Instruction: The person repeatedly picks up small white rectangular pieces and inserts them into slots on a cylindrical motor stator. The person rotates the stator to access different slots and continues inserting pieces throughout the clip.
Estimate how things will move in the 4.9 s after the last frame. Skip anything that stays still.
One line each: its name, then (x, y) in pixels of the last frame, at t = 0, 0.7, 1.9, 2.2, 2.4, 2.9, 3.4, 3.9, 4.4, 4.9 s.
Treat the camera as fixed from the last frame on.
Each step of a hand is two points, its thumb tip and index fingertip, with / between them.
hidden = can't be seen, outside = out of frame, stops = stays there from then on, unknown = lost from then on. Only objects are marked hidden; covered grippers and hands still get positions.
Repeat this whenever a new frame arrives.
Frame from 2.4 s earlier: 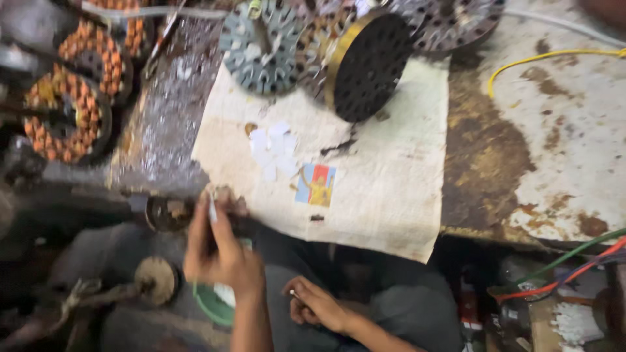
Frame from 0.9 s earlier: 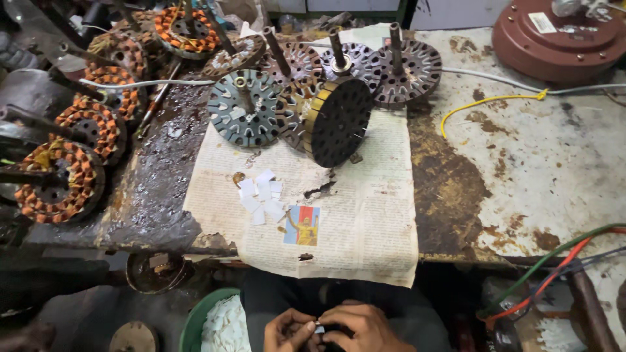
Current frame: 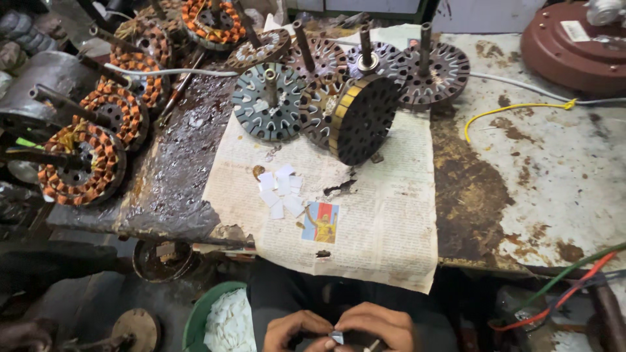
black stator with yellow rim: (364, 120) (364, 120) (361, 122) (362, 122) (362, 122) (362, 122) (368, 128) (374, 131) (370, 129) (379, 131)
thin metal rod tool: (373, 345) (465, 240) (403, 102) (405, 101) (409, 83) (412, 92) (418, 86) (424, 100) (423, 105) (424, 109)
small white insulation piece: (336, 337) (383, 223) (370, 99) (370, 100) (370, 101) (371, 103) (372, 119) (378, 127) (371, 124) (376, 134)
left hand: (332, 339)/(325, 332) (371, 235)/(357, 194) (343, 164)/(333, 133) (344, 164)/(332, 135) unknown
right hand: (338, 347)/(341, 327) (401, 222)/(403, 207) (375, 96)/(381, 91) (374, 102)/(383, 99) (372, 100)/(381, 99) (368, 113)/(377, 75) (380, 128)/(379, 90) (384, 131)/(390, 97) (383, 124)/(387, 96) (392, 135)/(385, 106)

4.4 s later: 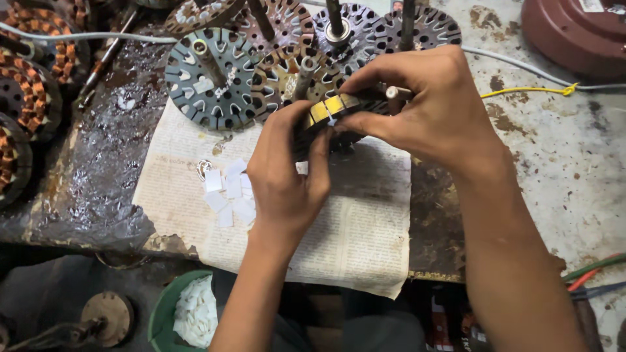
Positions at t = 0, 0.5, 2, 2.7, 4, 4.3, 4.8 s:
black stator with yellow rim: (333, 122) (340, 126) (330, 117) (313, 115) (306, 127) stops
thin metal rod tool: (396, 97) (397, 103) (394, 81) (388, 64) (420, 87) (339, 104) (310, 159)
small white insulation piece: (332, 121) (336, 134) (329, 110) (318, 95) (318, 113) stops
small white insulation piece: hidden hidden hidden hidden (194, 220) (186, 196) (301, 153)
left hand: (319, 129)/(305, 102) (327, 137)/(319, 110) (310, 130)/(283, 101) (287, 117)/(263, 93) (207, 210)/(196, 208) (180, 196)/(167, 181) (288, 173)/(286, 159)
right hand: (346, 120)/(352, 85) (358, 133)/(350, 96) (341, 114)/(333, 70) (335, 99)/(336, 75) (432, 33)/(402, 49) (349, 117)/(344, 103) (326, 169)/(308, 134)

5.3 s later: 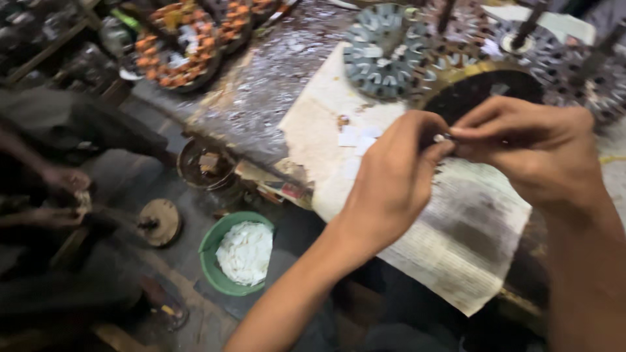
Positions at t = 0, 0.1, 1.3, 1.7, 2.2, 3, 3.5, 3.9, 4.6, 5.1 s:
black stator with yellow rim: (481, 90) (481, 90) (481, 90) (481, 90) (481, 90) (488, 110) (493, 122) (502, 134) stops
thin metal rod tool: (448, 138) (447, 137) (331, 302) (412, 266) (537, 211) (538, 123) (581, 142) (579, 136) (589, 132) (583, 129)
small white insulation piece: (443, 138) (441, 138) (338, 301) (399, 256) (490, 189) (502, 105) (505, 120) (505, 126) (506, 136) (503, 137)
left hand: (446, 143)/(440, 125) (438, 145)/(432, 130) (331, 310)/(328, 298) (412, 289)/(421, 277) (490, 192)/(487, 175) (453, 131)/(457, 96) (449, 136)/(462, 103) (455, 146)/(478, 115) (476, 145)/(491, 115) (497, 138)/(500, 114)
right hand: (468, 148)/(464, 132) (464, 148)/(460, 134) (345, 306)/(346, 297) (435, 296)/(438, 280) (494, 202)/(507, 185) (507, 107)/(523, 97) (498, 128)/(547, 96) (510, 134)/(545, 108) (528, 142)/(533, 106) (528, 143)/(528, 107)

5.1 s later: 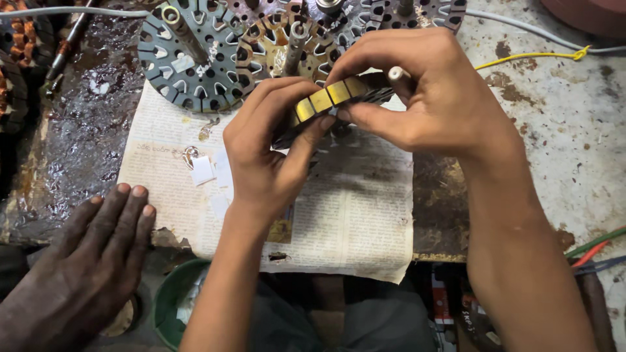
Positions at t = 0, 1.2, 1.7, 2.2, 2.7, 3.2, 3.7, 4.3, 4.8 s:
black stator with yellow rim: (331, 108) (328, 82) (328, 82) (328, 82) (328, 82) (328, 82) (328, 82) (328, 82) (322, 80)
thin metal rod tool: (400, 78) (466, 38) (468, 56) (472, 83) (365, 281) (361, 265) (377, 210) (399, 135) (341, 88)
small white insulation piece: (335, 112) (350, 50) (350, 50) (350, 50) (350, 50) (350, 50) (350, 50) (350, 50) hidden
small white insulation piece: hidden hidden (223, 174) (262, 252) (349, 277) (352, 265) (361, 258) (351, 134) (314, 74)
left hand: (328, 117)/(314, 93) (187, 163)/(169, 145) (228, 187)/(217, 167) (254, 263)/(241, 254) (339, 286)/(335, 276) (338, 276)/(341, 265) (349, 267)/(353, 255) (330, 153)/(318, 119) (279, 106)/(269, 75)
right hand: (359, 111)/(342, 71) (413, 30)/(436, 48) (421, 38)/(441, 55) (523, 41)/(464, 87) (373, 286)/(368, 266) (371, 270)/(364, 262) (372, 262)/(373, 249) (370, 151)/(375, 131) (332, 84)/(325, 61)

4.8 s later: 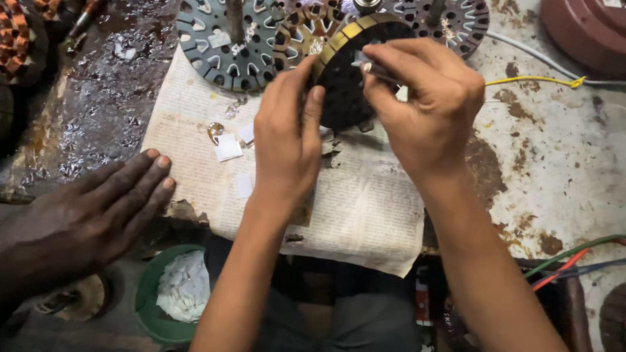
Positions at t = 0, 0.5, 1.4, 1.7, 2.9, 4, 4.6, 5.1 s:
thin metal rod tool: (383, 75) (396, 57) (423, 15) (425, 29) (442, 33) (465, 18) (466, 19) (502, 4)
small white insulation piece: (360, 60) (357, 57) (362, 70) (358, 79) (370, 52) hidden hidden hidden
small white insulation piece: hidden hidden hidden hidden (281, 97) (299, 109) (280, 160) (268, 206)
left hand: (318, 88)/(311, 58) (318, 87)/(313, 56) (346, 94)/(327, 57) (340, 90)/(332, 63) (292, 106)/(277, 79) (288, 117)/(243, 71) (283, 165)/(242, 132) (272, 217)/(239, 198)
right hand: (373, 72)/(373, 48) (357, 73)/(372, 50) (359, 64)/(373, 17) (366, 75)/(360, 44) (376, 36)/outside (402, 16)/outside (406, 16)/outside outside

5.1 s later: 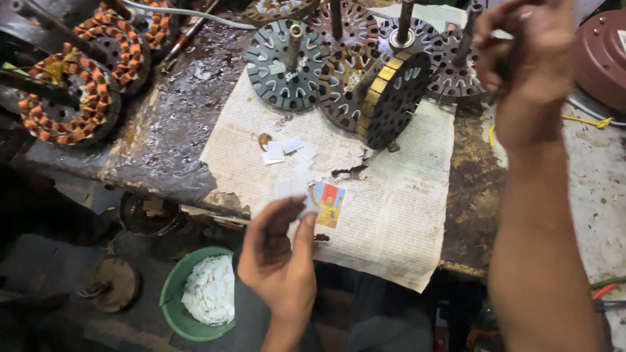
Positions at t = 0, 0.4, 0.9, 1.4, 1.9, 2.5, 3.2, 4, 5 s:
thin metal rod tool: (511, 54) (437, 214) (388, 320) (385, 322) (369, 327) (354, 319) (349, 314) (343, 322) (419, 322)
small white insulation piece: (309, 206) (320, 298) (351, 317) (344, 318) (343, 341) (341, 316) (344, 308) (335, 319) (386, 298)
left hand: (310, 218)/(285, 198) (314, 297)/(308, 290) (343, 318)/(342, 312) (348, 318)/(341, 315) (342, 343)/(343, 329) (334, 321)/(331, 314) (339, 318)/(336, 305) (329, 321)/(329, 315) (379, 299)/(377, 284)
right hand: (529, 15)/(507, 6) (424, 348)/(407, 327) (361, 329)/(359, 312) (356, 321)/(358, 315) (357, 344)/(357, 322) (359, 328)/(357, 307) (357, 320)/(355, 308) (344, 326)/(346, 312) (396, 313)/(404, 289)

